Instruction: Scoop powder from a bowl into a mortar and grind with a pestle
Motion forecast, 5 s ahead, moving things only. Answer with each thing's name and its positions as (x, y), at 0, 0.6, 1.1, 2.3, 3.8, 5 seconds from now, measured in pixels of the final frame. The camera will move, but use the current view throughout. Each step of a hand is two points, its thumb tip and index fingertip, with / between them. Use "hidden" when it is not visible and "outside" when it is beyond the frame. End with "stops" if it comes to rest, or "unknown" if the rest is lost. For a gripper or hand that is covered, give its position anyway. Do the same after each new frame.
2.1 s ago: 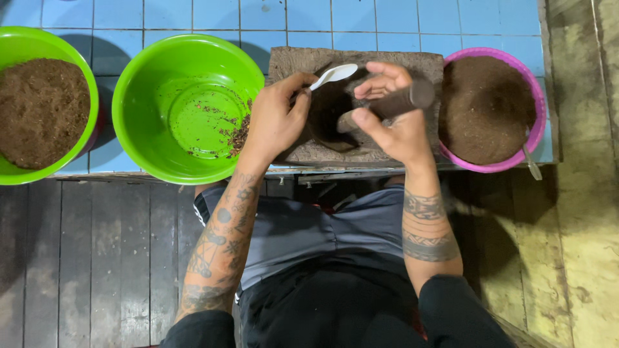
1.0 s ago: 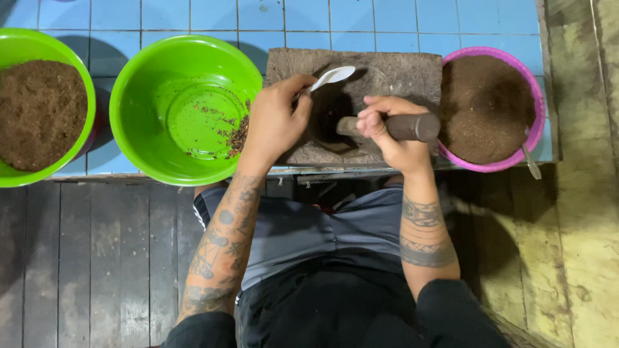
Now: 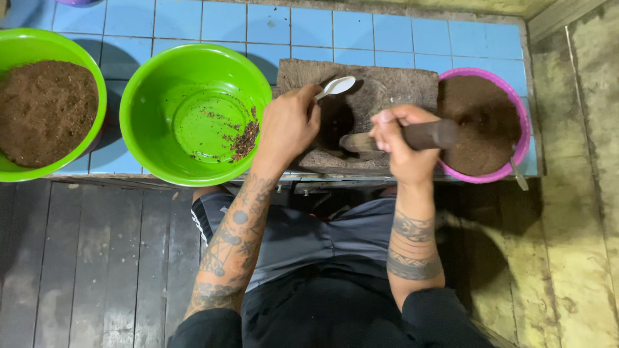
white plastic spoon: (329, 89) (335, 92) (337, 94) (333, 91) (328, 74) (324, 35)
dark wooden pestle: (399, 138) (379, 149) (411, 148) (390, 128) (393, 79) (390, 78)
left hand: (315, 107)/(321, 94) (316, 107)/(325, 96) (318, 107)/(327, 97) (312, 104)/(324, 94) (308, 96)/(319, 83) (310, 65)/(318, 57)
right hand: (382, 112)/(373, 118) (347, 142)/(344, 127) (418, 134)/(403, 123) (387, 102)/(373, 114) (389, 51)/(384, 57) (375, 52)/(379, 63)

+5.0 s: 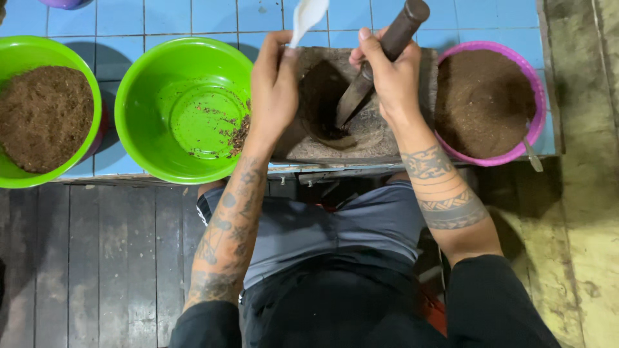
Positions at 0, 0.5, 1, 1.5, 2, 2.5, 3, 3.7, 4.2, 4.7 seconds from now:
white plastic spoon: (304, 21) (326, 35) (326, 34) (326, 32) (330, 36) (329, 34) stops
dark wooden pestle: (379, 62) (396, 78) (365, 62) (410, 89) (391, 94) (413, 122) (375, 121) (375, 123) (375, 95) (404, 111)
left hand: (292, 54)/(300, 45) (309, 60)/(315, 57) stops
right hand: (360, 35)/(366, 46) (396, 37)/(403, 50) (344, 51)/(353, 46) (411, 53)/(409, 84) (384, 71)/(389, 69) (436, 89)/(422, 116) (359, 98)/(371, 128) (358, 105)/(354, 120) (355, 74)/(361, 69) (398, 80)/(395, 98)

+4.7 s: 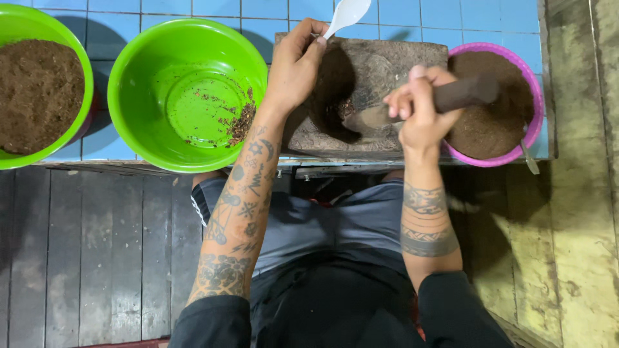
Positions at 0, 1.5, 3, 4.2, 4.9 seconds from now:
dark wooden pestle: (418, 104) (405, 106) (403, 102) (385, 113) (382, 111)
right hand: (415, 72)/(409, 91) (402, 81)/(389, 90) (391, 73)/(386, 102) (363, 94)/(359, 89) (357, 92)/(359, 80)

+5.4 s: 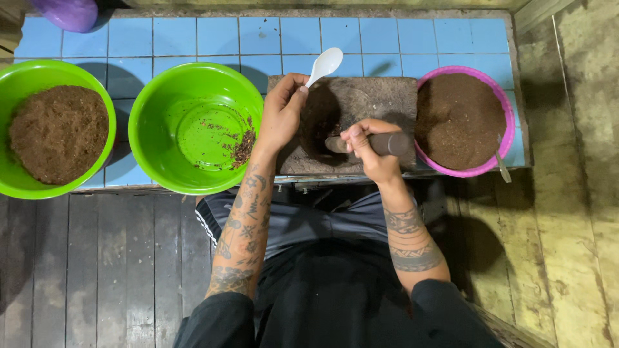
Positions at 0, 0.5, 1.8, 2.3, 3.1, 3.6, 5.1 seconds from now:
dark wooden pestle: (368, 144) (369, 143) (366, 128) (393, 129) (384, 143) (366, 140) (365, 132)
right hand: (350, 125)/(342, 137) (357, 122)/(351, 137) (347, 122)/(349, 106) (415, 98)/(404, 113) (381, 122)/(381, 146) (359, 122)/(359, 142) (351, 109)/(351, 130)

